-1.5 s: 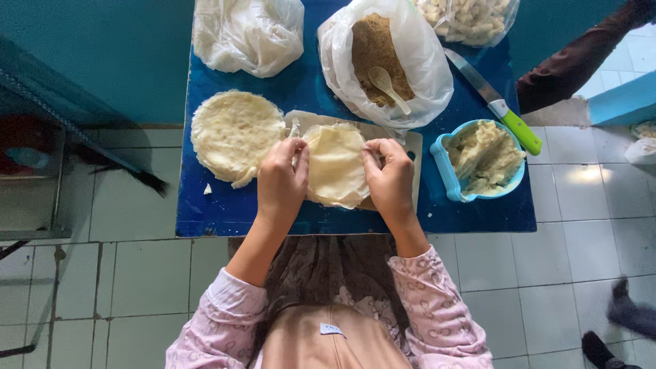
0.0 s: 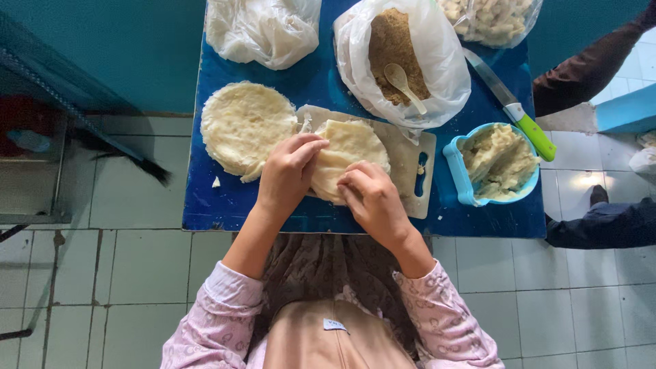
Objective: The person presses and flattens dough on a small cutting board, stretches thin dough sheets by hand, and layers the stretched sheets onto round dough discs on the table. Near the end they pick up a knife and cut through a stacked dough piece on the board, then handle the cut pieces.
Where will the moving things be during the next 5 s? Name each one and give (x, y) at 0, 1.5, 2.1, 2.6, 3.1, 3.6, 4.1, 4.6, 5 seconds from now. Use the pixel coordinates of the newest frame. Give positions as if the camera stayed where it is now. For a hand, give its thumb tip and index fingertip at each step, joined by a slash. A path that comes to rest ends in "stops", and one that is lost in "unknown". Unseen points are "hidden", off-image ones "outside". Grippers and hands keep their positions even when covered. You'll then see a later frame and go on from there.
stack of round dough sheets: (248, 128) (243, 115) (251, 102) (248, 118) (297, 49) (277, 114) stops
left hand: (317, 152)/(325, 143) (187, 160)/(170, 139) (246, 141)/(244, 123) (214, 127)/(226, 114) (142, 140)/(152, 122) (294, 191)/(267, 141) (262, 169)/(278, 156) (191, 125)/(201, 111) (270, 115)/(228, 72)
right hand: (341, 190)/(341, 185) (223, 147)/(230, 145) (241, 125)/(249, 121) (285, 102)/(280, 102) (296, 82)/(295, 83) (282, 169)/(279, 161) (340, 167)/(333, 164) (481, 165)/(463, 139) (515, 183)/(511, 146)

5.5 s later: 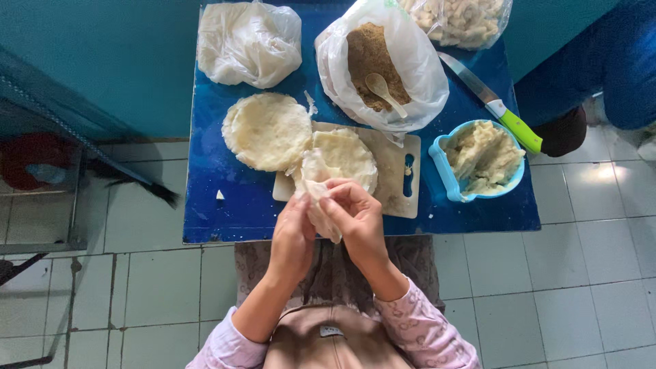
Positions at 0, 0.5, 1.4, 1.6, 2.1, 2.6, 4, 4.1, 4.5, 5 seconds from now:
thin round dough sheet: hidden (343, 182) (331, 161) (330, 161) (332, 134) hidden hidden hidden hidden hidden
thin round dough sheet: hidden (274, 193) (243, 204) (250, 198) (334, 175) (337, 166) (329, 159) stops
left hand: (302, 199)/(318, 183) (235, 195)/(255, 176) (241, 192)/(240, 176) (251, 190)/(249, 170) (301, 169)/(302, 150) (302, 146)/(299, 145) (289, 167)/(289, 155) (290, 170)/(289, 158) (282, 171)/(282, 155) (250, 127)/(241, 114)
right hand: (325, 201)/(325, 200) (385, 174)/(378, 165) (328, 202)/(323, 189) (318, 212)/(318, 187) (363, 177)/(356, 165) (354, 155)/(347, 148) (323, 202)/(329, 195) (325, 198)/(330, 194) (322, 201)/(325, 197) (320, 201)/(324, 197)

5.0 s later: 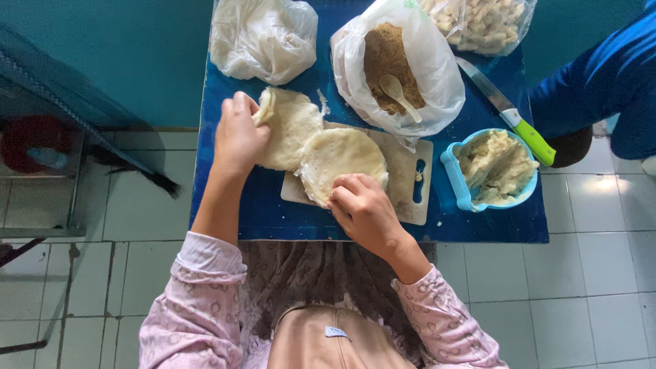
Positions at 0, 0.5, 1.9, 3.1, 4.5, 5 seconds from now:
thin round dough sheet: (342, 164) (338, 164) (358, 171) (358, 171) hidden hidden
thin round dough sheet: hidden hidden hidden (304, 183) (343, 166) (343, 167)
thin round dough sheet: hidden hidden hidden (237, 184) (279, 174) (274, 180)
left hand: (260, 124)/(252, 110) (234, 109)/(224, 85) (294, 160)/(287, 154) (199, 170)/(208, 164) (314, 192)/(325, 182) (309, 200)/(319, 196)
right hand: (330, 204)/(335, 201) (329, 205)/(333, 199) (321, 145)/(314, 138) (334, 174)/(330, 172) (361, 199)/(355, 188) (362, 208)/(358, 200)

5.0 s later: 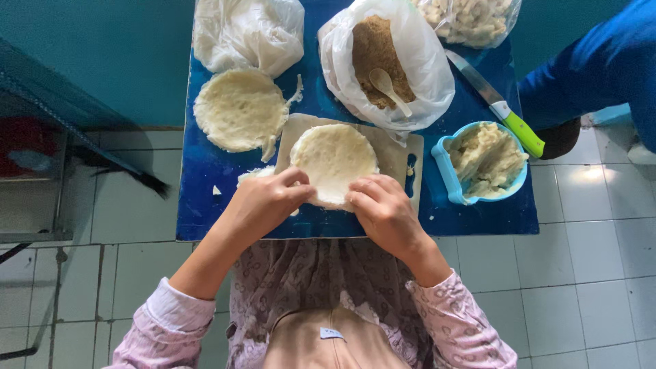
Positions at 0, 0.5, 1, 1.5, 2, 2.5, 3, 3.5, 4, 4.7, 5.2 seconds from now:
stack of round dough sheets: (241, 110) (241, 110) (241, 110) (241, 110) (241, 110) (251, 108) (281, 153) (262, 170) (207, 156) (257, 101) (257, 101)
thin round dough sheet: (258, 179) (290, 229) (338, 207) (334, 170) stops
left hand: (299, 198)/(309, 194) (310, 188)/(309, 168) (297, 184)/(298, 180) (308, 136)/(306, 132) (273, 116)/(266, 105) (227, 107)/(214, 106) (271, 181)/(255, 179) (234, 177)/(237, 172) (152, 149)/(157, 143) (241, 124)/(229, 103) (260, 184)/(295, 168)
right hand: (353, 205)/(349, 197) (300, 234)/(298, 187) (363, 177)/(357, 174) (355, 141)/(357, 136) (364, 144)/(375, 125) (331, 161)/(330, 149) (283, 160)/(280, 156) (281, 175)/(277, 174) (358, 148)/(354, 143) (467, 164)/(459, 158) (284, 236)/(294, 213)

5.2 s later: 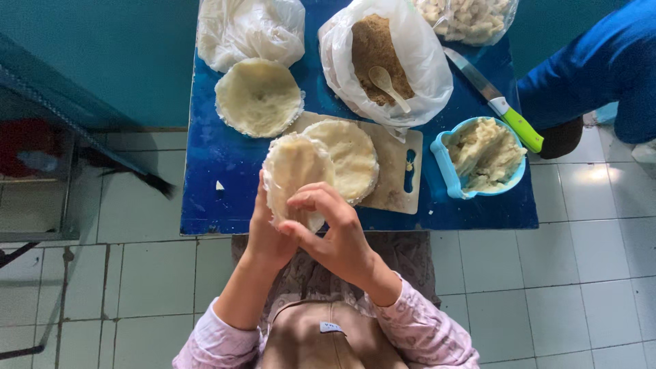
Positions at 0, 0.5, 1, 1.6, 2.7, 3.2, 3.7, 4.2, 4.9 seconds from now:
thin round dough sheet: hidden hidden hidden hidden hidden hidden (316, 210) (378, 172) (328, 170)
thin round dough sheet: hidden hidden hidden hidden hidden hidden (242, 212) (259, 193) (222, 172)
left hand: (261, 178)/(296, 163) (267, 179)/(308, 168) (267, 197)/(307, 179) (295, 213)/(285, 167) (261, 193)/(277, 192) (295, 211)/(292, 200) (189, 193)/(202, 182) (232, 155)/(235, 149) (315, 164)/(316, 155)
right hand: (284, 226)/(294, 204) (296, 215)/(294, 211) (308, 180)/(321, 154) (299, 182)/(299, 179) (306, 199)/(306, 196) (318, 203)/(313, 190) (351, 196)/(345, 183) (405, 151)/(397, 141) (352, 151)/(347, 146)

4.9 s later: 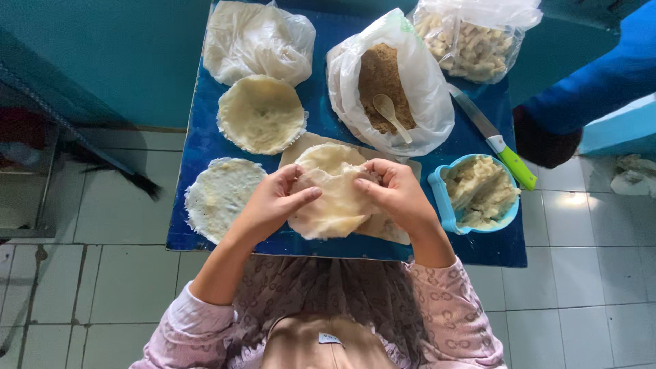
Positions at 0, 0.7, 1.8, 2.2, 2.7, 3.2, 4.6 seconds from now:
thin round dough sheet: (330, 200) (333, 185) (332, 185) (330, 186) (327, 187) (332, 185) hidden
thin round dough sheet: (223, 197) (223, 197) (223, 197) (223, 197) (237, 203) (289, 253) (334, 191)
left hand: (318, 192)/(319, 182) (312, 156)/(307, 151) (299, 199)/(304, 193) (297, 212)/(303, 208) (216, 184)/(207, 173) (279, 235)/(284, 202) (322, 162)/(319, 145)
right hand: (355, 182)/(350, 175) (358, 163)/(360, 152) (364, 216)/(356, 208) (358, 227)/(352, 218) (360, 226)/(349, 214) (300, 239)/(294, 222) (368, 188)/(382, 170)

